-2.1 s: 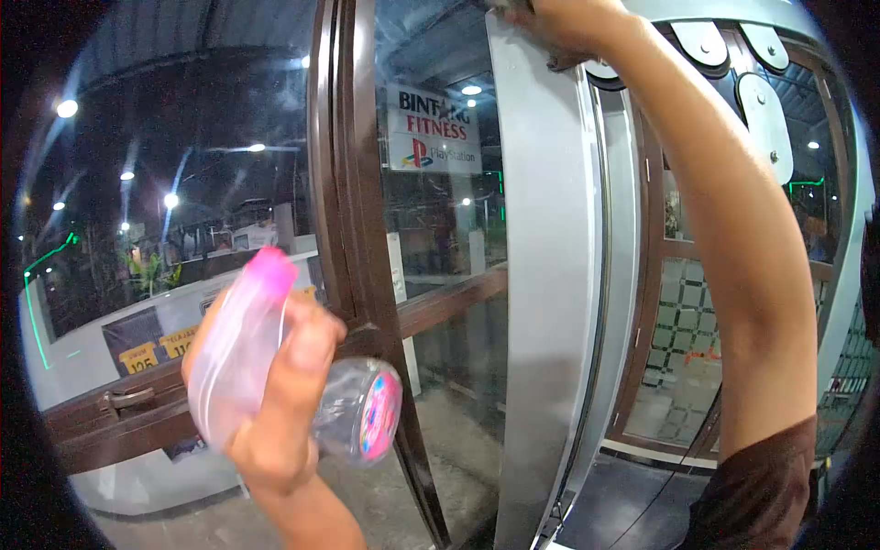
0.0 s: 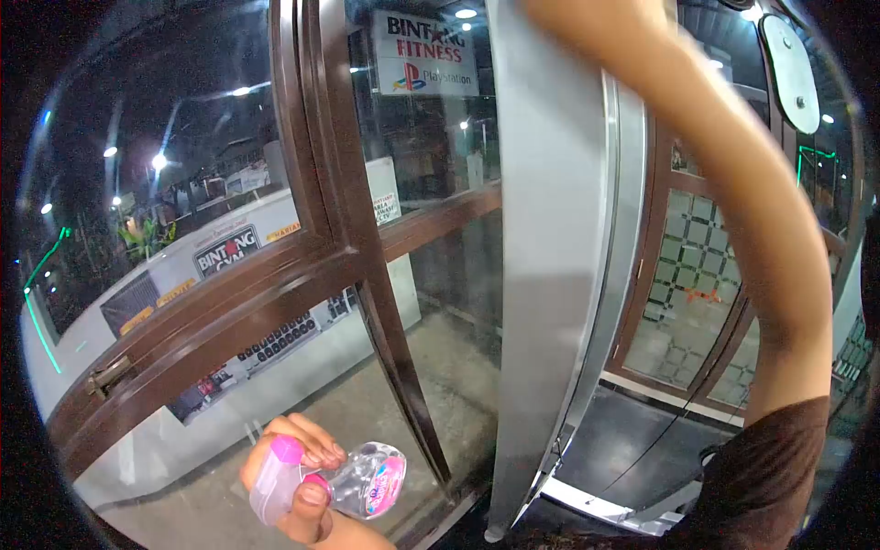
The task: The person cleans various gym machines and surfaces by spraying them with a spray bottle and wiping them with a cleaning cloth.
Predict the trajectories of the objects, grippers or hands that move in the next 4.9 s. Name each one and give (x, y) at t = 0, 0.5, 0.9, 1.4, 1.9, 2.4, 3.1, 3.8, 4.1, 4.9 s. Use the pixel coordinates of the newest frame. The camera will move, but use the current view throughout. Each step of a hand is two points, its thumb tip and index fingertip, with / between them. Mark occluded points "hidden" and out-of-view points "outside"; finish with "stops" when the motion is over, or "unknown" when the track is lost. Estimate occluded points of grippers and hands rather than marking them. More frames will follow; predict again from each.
clear spray bottle with pink nozzle: (330, 481) (346, 477) (393, 493) (429, 503) (476, 525) (503, 533) outside outside outside (480, 548)
grey cleaning cloth: hidden (483, 312) (509, 416) (524, 480) (602, 459) (544, 394) (495, 491) (504, 436) (493, 494) outside
left hand: (317, 495)/(309, 456) (335, 479)/(332, 451) unknown
right hand: outside (511, 337)/(503, 307) unknown

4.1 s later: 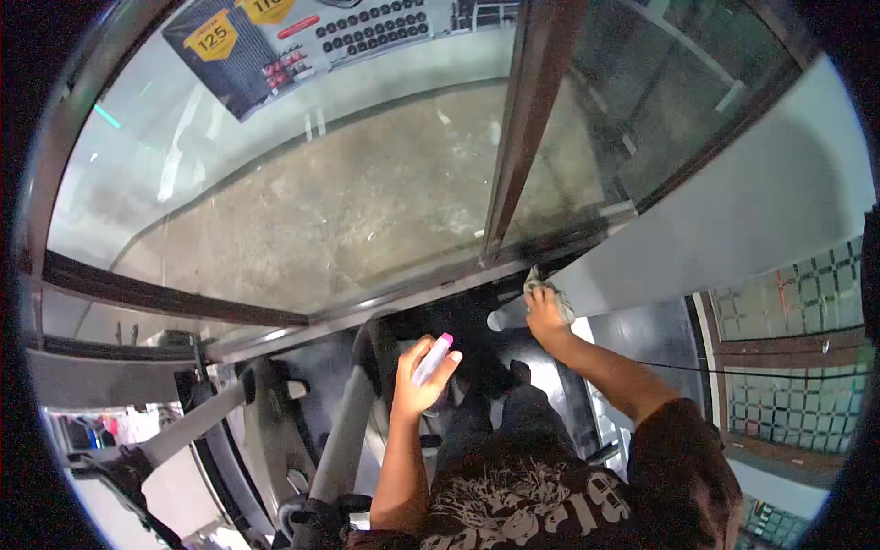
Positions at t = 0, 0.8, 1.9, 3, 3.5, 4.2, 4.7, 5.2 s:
clear spray bottle with pink nozzle: (432, 368) (488, 343) (444, 367) (441, 359) (458, 361) (461, 376) (509, 407) (727, 525)
grey cleaning cloth: (545, 291) (525, 385) (498, 320) (511, 312) (507, 322) (527, 300) (600, 272) hidden
left hand: (460, 354)/(448, 357) (502, 336)/(496, 339) (454, 362)/(448, 361) (450, 353)/(445, 353) (469, 356)/(461, 355) (475, 368)/(467, 367) (530, 395)/(518, 390) (791, 488)/(772, 470)
right hand: (538, 319)/(540, 309) (535, 392)/(539, 388) (499, 328)/(497, 319) (513, 319)/(510, 307) (506, 331)/(501, 322) (524, 322)/(521, 311) (607, 325)/(591, 297) unknown

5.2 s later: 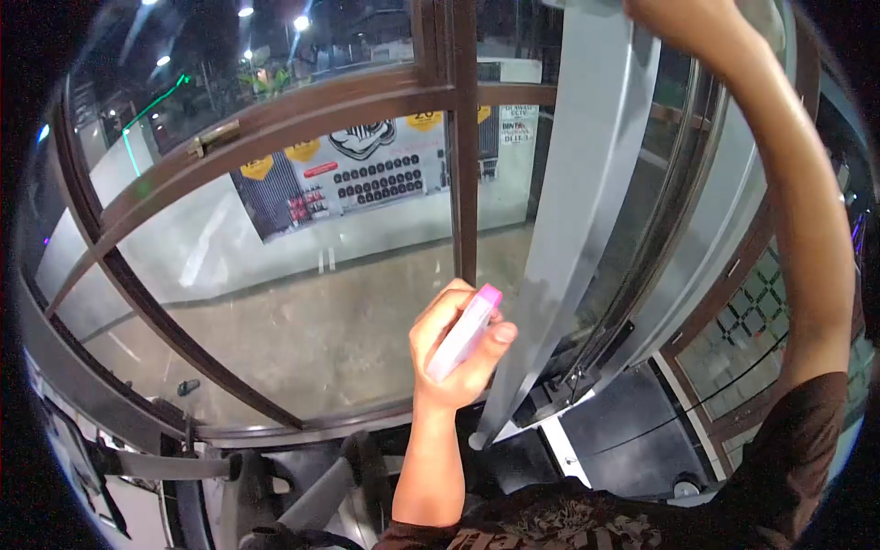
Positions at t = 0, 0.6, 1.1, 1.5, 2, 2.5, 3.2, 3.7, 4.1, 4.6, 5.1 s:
clear spray bottle with pink nozzle: (463, 337) (409, 299) (360, 312) (371, 297) (359, 309) (398, 281) (376, 282) (399, 270) (403, 293) (412, 374) (496, 512)
grey cleaning cloth: (605, 5) (554, 206) (549, 309) outside (514, 330) outside (512, 333) (512, 310) (512, 288) (486, 456) (545, 435)
left hand: (519, 323)/(495, 317) (420, 277)/(418, 270) (366, 290)/(371, 290) (378, 276)/(385, 278) (364, 287)/(374, 289) (408, 264)/(406, 256) (372, 264)/(387, 263) (393, 254)/(405, 254) (399, 277)/(414, 274) (423, 360)/(423, 354) (525, 498)/(508, 490)
right hand: outside (528, 207)/(529, 195) (536, 326)/(533, 317) (576, 2)/outside (502, 362)/(503, 351) unknown

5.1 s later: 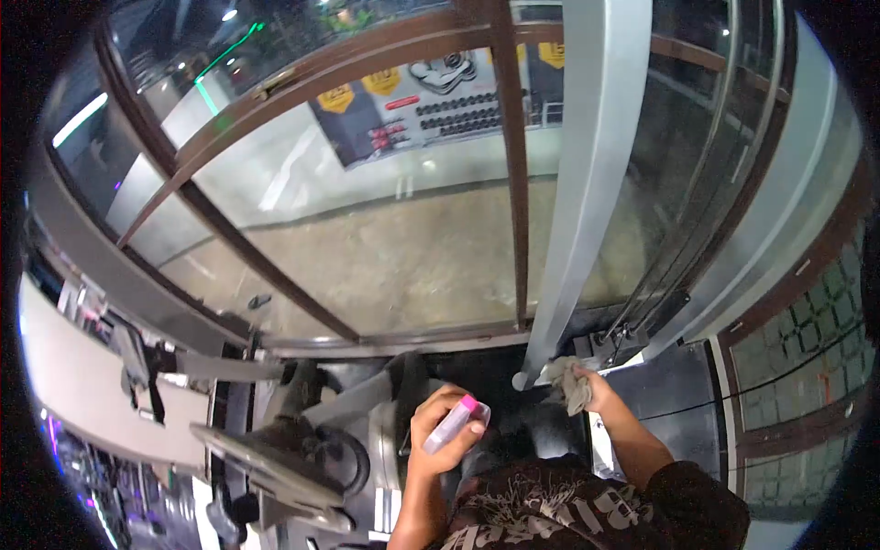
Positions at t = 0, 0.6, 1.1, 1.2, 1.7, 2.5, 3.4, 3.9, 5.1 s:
clear spray bottle with pink nozzle: (455, 425) (394, 549) outside outside (315, 543) (325, 521) (324, 517) (312, 528) (302, 540)
grey cleaning cloth: (565, 382) (544, 413) (397, 463) (361, 457) (355, 482) (315, 416) (343, 450) (348, 458) (381, 469)
left hand: (486, 421)/(474, 408) (399, 536)/(396, 532) outside outside (325, 536)/(317, 531) (323, 510)/(317, 510) (323, 508)/(320, 509) (316, 522)/(312, 516) (311, 536)/(308, 530)
right hand: (574, 367)/(561, 369) (556, 389)/(538, 389) (389, 456)/(387, 447) (355, 456)/(355, 447) (357, 502)/(352, 489) (322, 429)/(319, 424) (354, 470)/(348, 465) (351, 472)/(344, 464) (380, 472)/(373, 460)

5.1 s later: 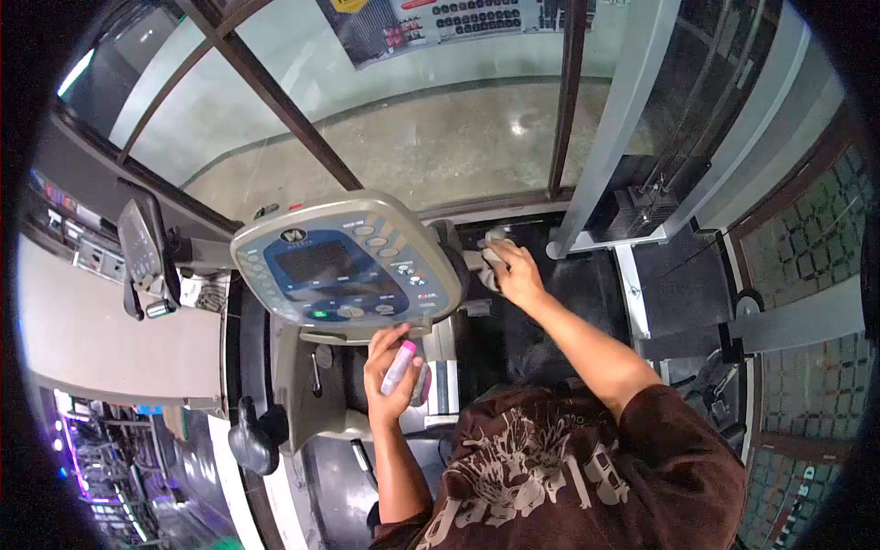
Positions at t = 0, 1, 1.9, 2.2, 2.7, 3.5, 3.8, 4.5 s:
clear spray bottle with pink nozzle: (406, 374) (426, 350) (472, 324) (510, 250) (469, 221) (458, 227) (459, 229) (460, 240)
grey cleaning cloth: (494, 260) (479, 252) (459, 233) (543, 256) (509, 200) (401, 219) (380, 218) (401, 218)
left hand: (421, 362)/(414, 355) (432, 338)/(421, 334) (473, 308)/(462, 319) (525, 247)/(500, 236) (482, 217)/(457, 211) (471, 224)/(448, 220) (474, 226)/(451, 222) (473, 240)/(455, 236)
right hand: (492, 264)/(483, 249) (471, 263)/(461, 247) (469, 249)/(453, 242) (531, 246)/(529, 252) (502, 185)/(501, 193) (396, 222)/(395, 219) (388, 221)/(380, 216) (405, 224)/(403, 220)

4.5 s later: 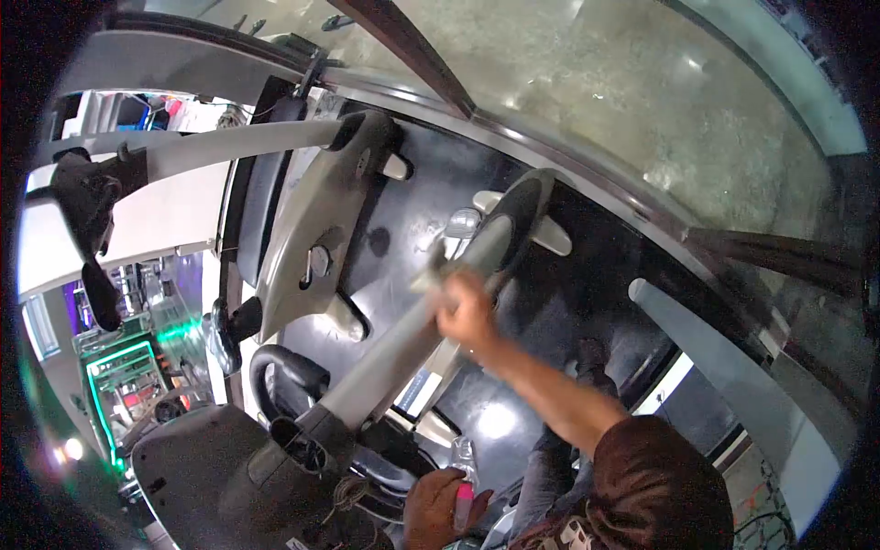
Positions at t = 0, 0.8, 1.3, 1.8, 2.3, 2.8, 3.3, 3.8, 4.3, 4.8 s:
clear spray bottle with pink nozzle: (463, 488) (462, 483) (461, 481) (468, 494) (469, 503) (466, 498) (519, 474) (531, 301) (519, 295) (521, 297)
grey cleaning cloth: (439, 275) (509, 259) (492, 251) (430, 381) (493, 278) (463, 389) (593, 282) (586, 248) (547, 198) (552, 182)
left hand: (481, 493)/(462, 480) (475, 494)/(457, 479) (476, 493)/(458, 478) (488, 494)/(466, 483) (486, 500)/(471, 488) (482, 495)/(465, 481) (531, 469)/(517, 459) (548, 311)/(535, 292) (527, 308)/(523, 293) (531, 306)/(527, 294)
right hand: (437, 298)/(440, 284) (484, 266)/(488, 264) (484, 266)/(495, 257) (407, 386)/(423, 367) (480, 279)/(491, 276) (465, 386)/(461, 360) (603, 277)/(601, 274) (584, 248)/(586, 243) (542, 215)/(546, 202) (548, 192)/(551, 189)

